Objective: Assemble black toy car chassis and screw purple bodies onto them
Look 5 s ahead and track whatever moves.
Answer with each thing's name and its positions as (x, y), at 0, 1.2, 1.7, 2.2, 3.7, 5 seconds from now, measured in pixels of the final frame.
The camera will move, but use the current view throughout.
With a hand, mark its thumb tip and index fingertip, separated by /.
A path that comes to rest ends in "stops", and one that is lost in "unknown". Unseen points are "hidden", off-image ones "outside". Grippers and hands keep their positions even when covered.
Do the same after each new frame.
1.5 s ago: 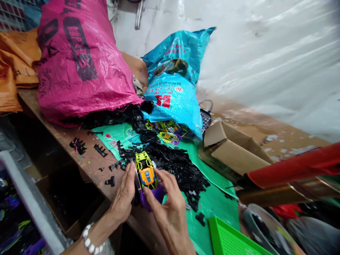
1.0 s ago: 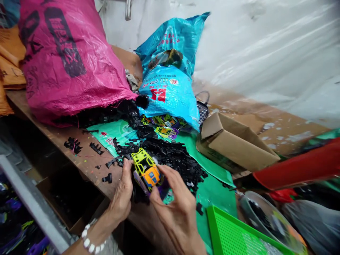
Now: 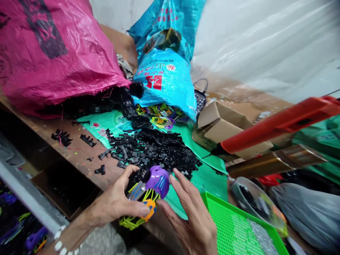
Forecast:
toy car with purple and yellow body and black chassis: (146, 196) (168, 192) (176, 200) (174, 207) (165, 199) (150, 185)
left hand: (147, 206)/(141, 171) (166, 206)/(161, 188) (171, 217)/(173, 204) (184, 234)/(187, 234) (174, 219)/(178, 214) (148, 177)/(145, 164)
right hand: (165, 202)/(173, 181) (173, 211)/(182, 178) (178, 216)/(177, 187) (192, 214)/(190, 214) (185, 203)/(182, 210) (175, 181)/(172, 178)

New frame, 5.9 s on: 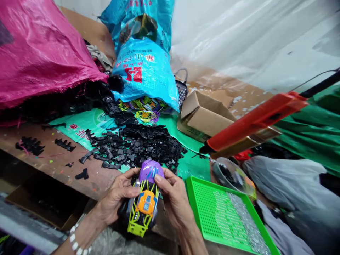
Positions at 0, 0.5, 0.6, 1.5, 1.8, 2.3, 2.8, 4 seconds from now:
toy car with purple and yellow body and black chassis: (145, 198) (153, 185) (153, 180) (64, 163) (60, 161) (63, 164) (71, 165) (95, 169)
small black plastic clip: hidden hidden hidden hidden hidden (106, 168) (107, 169) (139, 192)
left hand: (141, 190)/(144, 172) (150, 190)/(138, 158) (157, 200)/(142, 159) (55, 155)/(68, 152) (57, 152)/(68, 150) (60, 154)/(76, 154) (68, 159)/(85, 157) (91, 160)/(104, 153)
right hand: (154, 175)/(151, 171) (161, 170)/(162, 166) (156, 169)/(159, 166) (119, 169)/(113, 172) (117, 166)/(113, 172) (111, 172)/(109, 170) (113, 172)/(111, 169) (148, 196)/(144, 189)

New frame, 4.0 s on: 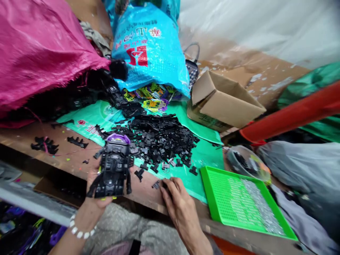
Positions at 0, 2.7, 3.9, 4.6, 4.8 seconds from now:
toy car with purple and yellow body and black chassis: (113, 167) (120, 162) (137, 189) stops
left hand: (107, 159)/(119, 151) (116, 155)/(124, 150) (136, 171)/(153, 170) (137, 168)/(151, 167) (137, 167)/(152, 169)
right hand: (167, 188)/(162, 182) (156, 187)/(156, 187) (147, 165)/(141, 168) (148, 161)/(145, 169) (148, 162)/(143, 161)

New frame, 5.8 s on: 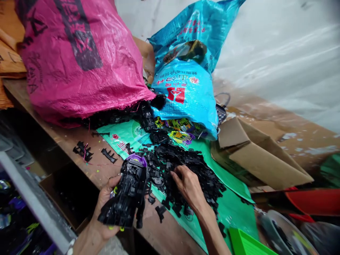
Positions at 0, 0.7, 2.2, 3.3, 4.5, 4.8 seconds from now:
toy car with purple and yellow body and black chassis: (127, 193) (158, 221) (159, 202) (156, 202) (132, 179) (119, 174)
small black plastic bracket: hidden (177, 183) (169, 241) (163, 241) hidden hidden
left hand: (125, 178)/(139, 180) (155, 200)/(167, 210) (149, 193)/(157, 182) (146, 188)/(155, 180) (123, 168)/(134, 161) (110, 165)/(116, 161)
right hand: (173, 172)/(172, 175) (179, 186)/(176, 182) (174, 238)/(172, 248) outside/(161, 248) (142, 210)/(133, 205) (132, 205)/(123, 198)

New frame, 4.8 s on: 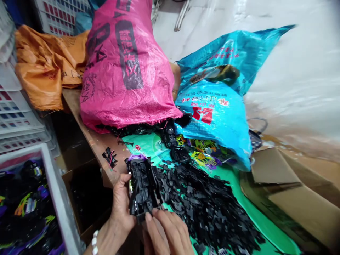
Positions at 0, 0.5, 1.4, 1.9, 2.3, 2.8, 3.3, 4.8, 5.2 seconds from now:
toy car with purple and yellow body and black chassis: (142, 188) (141, 191) (149, 196) (154, 196) (154, 197) (152, 200) (149, 199) (146, 200) outside
small glossy black plastic piece: hidden hidden hidden hidden hidden hidden hidden (234, 223) (236, 238)
left hand: (135, 176)/(142, 174) (135, 179)/(143, 172) (142, 185)/(148, 174) (146, 182)/(153, 176) (147, 183)/(156, 175) (146, 186)/(157, 182) (145, 187)/(152, 173) (142, 189)/(152, 173) (193, 236)/(205, 241)
right hand: (155, 229)/(147, 218) (174, 157)/(176, 154) (191, 161)/(193, 158) (176, 152)/(176, 150) (186, 155)/(187, 155) (202, 162)/(204, 160) (221, 173)/(222, 170) (242, 215)/(238, 218) (245, 240)/(235, 240)

